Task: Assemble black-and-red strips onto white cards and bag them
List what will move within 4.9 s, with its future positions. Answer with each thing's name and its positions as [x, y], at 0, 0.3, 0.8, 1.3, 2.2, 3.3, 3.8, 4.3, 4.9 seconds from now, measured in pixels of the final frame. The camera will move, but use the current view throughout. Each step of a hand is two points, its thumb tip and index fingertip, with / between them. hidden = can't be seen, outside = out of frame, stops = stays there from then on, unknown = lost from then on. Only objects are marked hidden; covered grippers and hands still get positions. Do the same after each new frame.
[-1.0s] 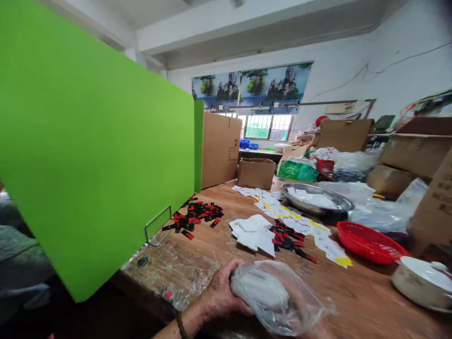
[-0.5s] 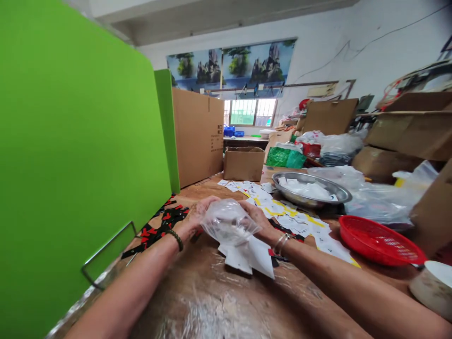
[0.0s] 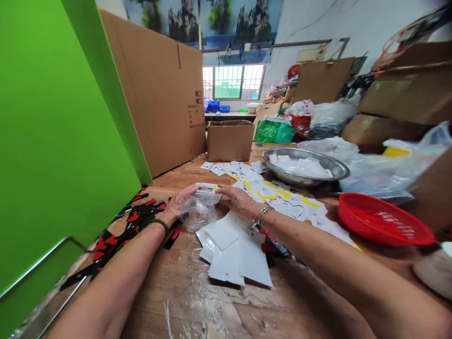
stack of white and yellow cards: [340, 235] [340, 235] [340, 235] [340, 235] [322, 222] [361, 239] [414, 300] outside outside
left hand: [197, 199]/[200, 190] [175, 195]/[182, 183] outside [310, 325]/[320, 315] [303, 270]/[309, 263] [381, 245]/[358, 229] outside/[433, 305] outside outside
right hand: [226, 200]/[215, 196] [291, 250]/[277, 249] outside/[337, 327] [358, 268]/[350, 247] [321, 231]/[325, 211] [374, 237]/[358, 216] outside/[405, 317] unknown

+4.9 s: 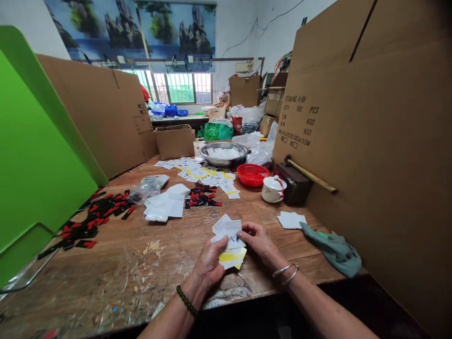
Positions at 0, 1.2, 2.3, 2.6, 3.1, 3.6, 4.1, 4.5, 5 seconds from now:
stack of white and yellow cards: [230, 242] [229, 237] [219, 237] [204, 234] [207, 236] [221, 233] [216, 231] [215, 240] [194, 240]
white picture card: hidden hidden [230, 228] [232, 225] [241, 224] [241, 220] [242, 216] [243, 224] [243, 224]
white picture card: hidden hidden hidden hidden [230, 223] [230, 223] [230, 223] [225, 223] [221, 222]
left hand: [231, 236]/[231, 229] [236, 235]/[232, 224] [224, 232]/[220, 224] [210, 230]/[206, 223] [213, 233]/[210, 225] [229, 230]/[225, 221] [223, 228]/[219, 220] [221, 236]/[216, 227] [201, 234]/[196, 228]
right hand: [235, 234]/[236, 233] [233, 231]/[235, 230] [229, 225]/[232, 228] [233, 220]/[234, 221] [248, 230]/[241, 222] [246, 228]/[243, 220] [235, 231]/[228, 225] [219, 228]/[222, 230] [223, 218]/[224, 217]

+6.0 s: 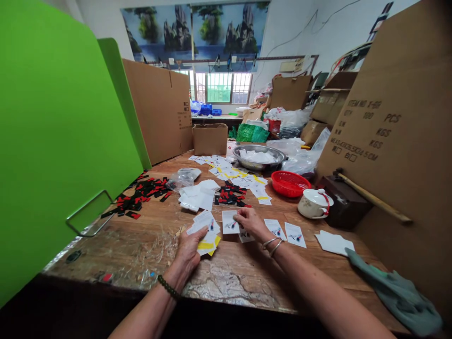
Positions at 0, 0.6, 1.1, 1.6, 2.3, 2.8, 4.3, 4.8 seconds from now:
stack of white and yellow cards: [206, 233] [206, 240] [204, 240] [207, 240] [193, 245] [187, 247] [177, 244] [184, 246]
white picture card: [246, 234] [252, 222] [255, 223] [254, 221] [256, 230] stops
white picture card: [230, 222] [239, 224] [239, 221] [238, 225] [241, 230] stops
left hand: [211, 228]/[206, 220] [212, 236]/[208, 226] [210, 235]/[206, 226] [213, 235]/[209, 226] [197, 239]/[193, 230] [193, 241]/[190, 231] [182, 239]/[177, 231] [189, 241]/[184, 231]
right hand: [234, 218]/[237, 221] [248, 235]/[239, 235] [239, 233]/[233, 225] [244, 234]/[239, 231] [202, 231]/[204, 227] [198, 233]/[200, 234] [207, 226]/[209, 232] [192, 230]/[196, 230]

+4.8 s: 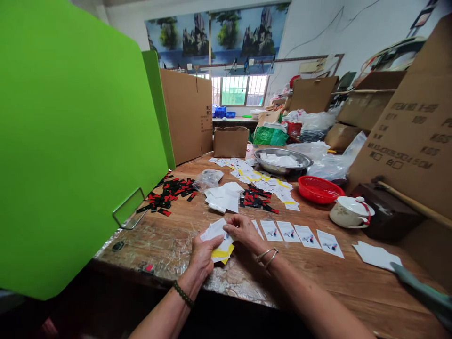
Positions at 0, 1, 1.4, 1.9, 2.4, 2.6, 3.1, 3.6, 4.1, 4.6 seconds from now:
stack of white and yellow cards: [220, 241] [206, 244] [213, 251] [210, 250] [209, 247] [204, 248] [190, 243] [204, 251] [194, 251] [222, 257]
white card with yellow band: hidden hidden hidden hidden [219, 237] [222, 231] [216, 266] [216, 259] stops
white card with yellow band: hidden hidden hidden hidden hidden hidden hidden [216, 246] [234, 259] [241, 258]
left hand: [226, 237]/[219, 227] [212, 236]/[205, 230] [217, 242]/[211, 234] [212, 240]/[206, 235] [211, 242]/[205, 234] [208, 242]/[200, 235] [191, 240]/[186, 234] [206, 245]/[198, 238] [201, 243]/[193, 236] [227, 250]/[218, 240]
right hand: [225, 226]/[229, 227] [217, 227]/[219, 230] [223, 236]/[226, 236] [223, 235]/[227, 236] [222, 230]/[224, 228] [226, 226]/[231, 228] [221, 255]/[222, 254] [218, 231]/[219, 239] [237, 248]/[243, 254] [236, 237]/[240, 247]

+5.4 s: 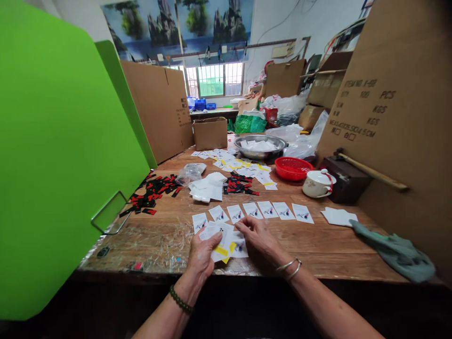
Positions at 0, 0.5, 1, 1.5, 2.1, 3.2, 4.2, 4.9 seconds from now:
stack of white and yellow cards: [220, 241] [223, 240] [242, 240] [244, 235] [244, 228] [264, 231] [271, 229] [274, 229]
white card with yellow band: hidden [253, 234] [261, 243] [261, 243] [261, 243] hidden hidden hidden
white card with yellow band: hidden hidden hidden [257, 240] [279, 230] hidden hidden hidden
left hand: [226, 233]/[216, 225] [229, 229]/[222, 222] [251, 233]/[242, 225] [246, 223]/[239, 218] [247, 219]/[239, 212] [270, 223]/[261, 216] [276, 222]/[264, 214] [278, 223]/[270, 215]
right hand: [236, 225]/[238, 230] [257, 222]/[262, 230] [249, 227]/[251, 229] [259, 232]/[264, 239] [291, 229]/[295, 239] [276, 218]/[275, 219] [290, 218]/[290, 222] [288, 217]/[288, 222]

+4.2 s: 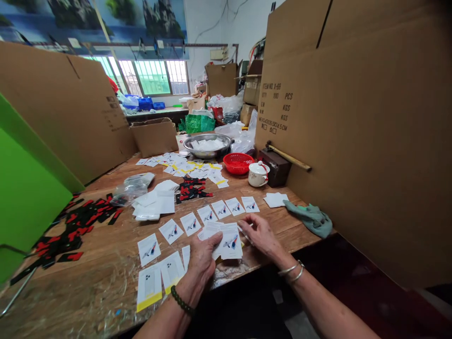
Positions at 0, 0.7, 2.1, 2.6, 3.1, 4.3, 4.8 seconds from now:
stack of white and yellow cards: [222, 241] [225, 240] [229, 236] [230, 236] [229, 237] [227, 234] [229, 233]
left hand: [225, 233]/[215, 226] [227, 234]/[220, 226] [233, 230]/[223, 222] [233, 232]/[227, 224] [233, 233]/[224, 223] [229, 227]/[220, 220] [236, 230]/[229, 222]
right hand: [239, 223]/[240, 226] [235, 224]/[238, 227] [242, 226]/[246, 234] [240, 227]/[242, 223] [241, 231]/[240, 223] [236, 227]/[237, 230] [240, 223]/[245, 234]

